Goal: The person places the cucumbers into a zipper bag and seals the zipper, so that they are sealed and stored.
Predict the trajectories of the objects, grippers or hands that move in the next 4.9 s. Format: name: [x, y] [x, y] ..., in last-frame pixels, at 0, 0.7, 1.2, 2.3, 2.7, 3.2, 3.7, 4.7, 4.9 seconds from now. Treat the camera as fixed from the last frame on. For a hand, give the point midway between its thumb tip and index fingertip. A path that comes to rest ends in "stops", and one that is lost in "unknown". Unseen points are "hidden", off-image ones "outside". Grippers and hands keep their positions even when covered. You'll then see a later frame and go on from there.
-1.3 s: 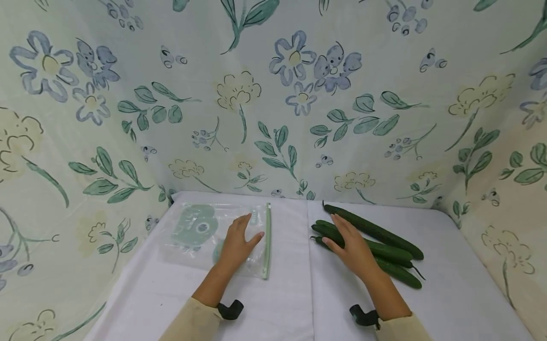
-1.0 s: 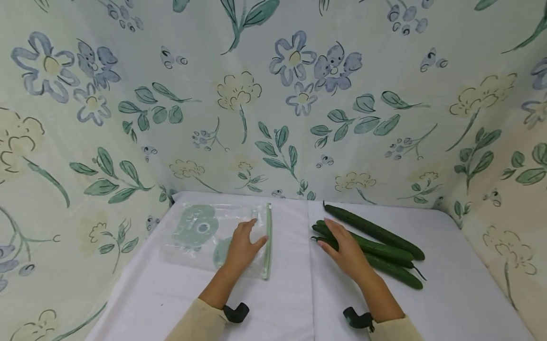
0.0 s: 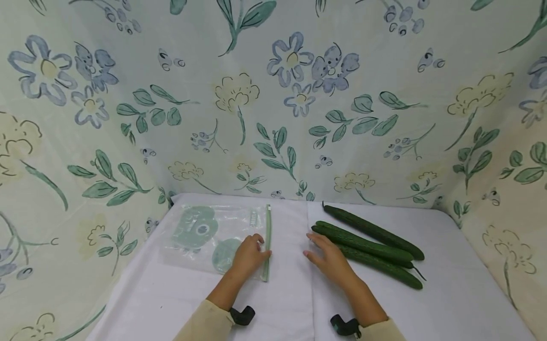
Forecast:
clear zipper bag with green print: [218, 241] [221, 241] [230, 239] [232, 235] [232, 234] [230, 232] stops
left hand: [271, 249] [271, 246] [277, 243] [256, 225] [258, 225] [258, 225] [258, 225] stops
right hand: [309, 244] [297, 247] [288, 246] [288, 243] [289, 238] [306, 232] [329, 230] [375, 232] [382, 233]

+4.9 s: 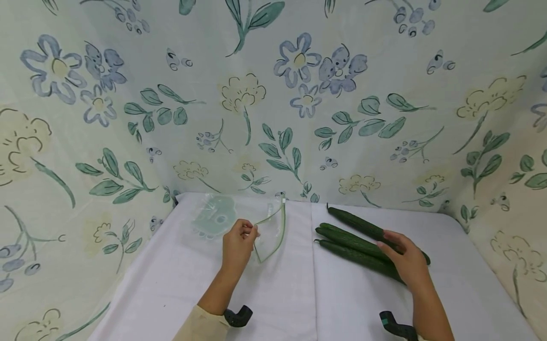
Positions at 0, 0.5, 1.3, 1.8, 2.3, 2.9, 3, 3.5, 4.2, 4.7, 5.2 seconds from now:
green cucumber: [367, 247] [367, 247] [365, 247] [361, 243] [347, 241] [326, 244] [323, 244] [311, 244] [294, 241] [285, 244] [290, 248]
left hand: [259, 229] [258, 229] [261, 232] [263, 233] [264, 234] [266, 235] [267, 235] [270, 238] [272, 239] stops
right hand: [387, 236] [396, 243] [394, 254] [392, 250] [378, 248] [356, 248] [353, 249] [341, 249] [324, 246] [316, 247] [318, 254]

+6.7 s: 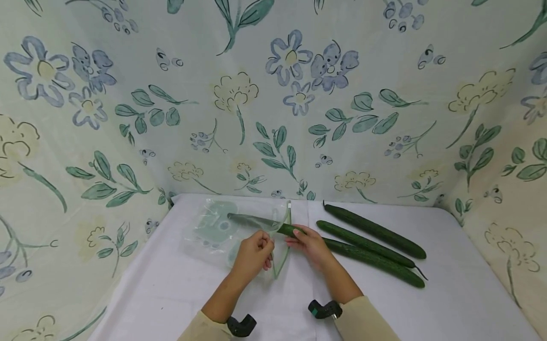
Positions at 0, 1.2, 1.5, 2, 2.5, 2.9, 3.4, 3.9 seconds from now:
green cucumber: [267, 224] [246, 226] stops
left hand: [277, 244] [274, 245] [272, 244] [270, 241] [269, 240] [267, 239] stops
right hand: [296, 229] [283, 230] [284, 230] [287, 230] [297, 227] [308, 226] [322, 230] [343, 235]

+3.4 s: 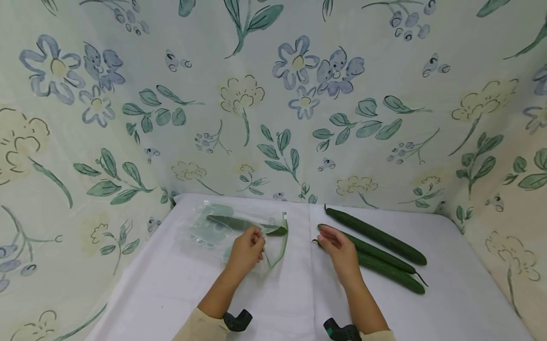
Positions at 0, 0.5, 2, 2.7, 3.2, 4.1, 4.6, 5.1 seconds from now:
green cucumber: [372, 263] [372, 263] [372, 263] [369, 261] [368, 262] [358, 255] [349, 250] [335, 251]
right hand: [324, 232] [345, 238] [403, 259] [404, 270] [402, 272] [392, 266] [382, 263] [366, 259]

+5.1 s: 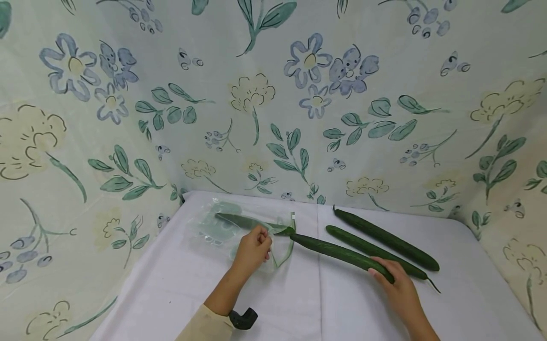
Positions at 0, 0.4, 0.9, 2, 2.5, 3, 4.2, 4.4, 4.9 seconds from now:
green cucumber: [344, 254] [331, 251] [319, 249] [294, 242] [282, 238] [272, 233] [267, 232] [262, 232] [253, 232]
right hand: [376, 263] [364, 258] [352, 255] [329, 248] [317, 244] [306, 238] [300, 240] [293, 239] [289, 239]

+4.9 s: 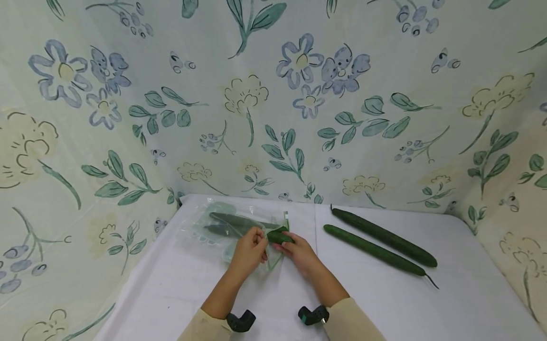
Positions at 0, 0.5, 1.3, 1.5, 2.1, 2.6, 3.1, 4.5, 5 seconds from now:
green cucumber: [250, 233] [246, 231] [239, 231] stops
right hand: [286, 239] [285, 238] [280, 239] [281, 240] [287, 242] [300, 234] [310, 232] [360, 230] [378, 234]

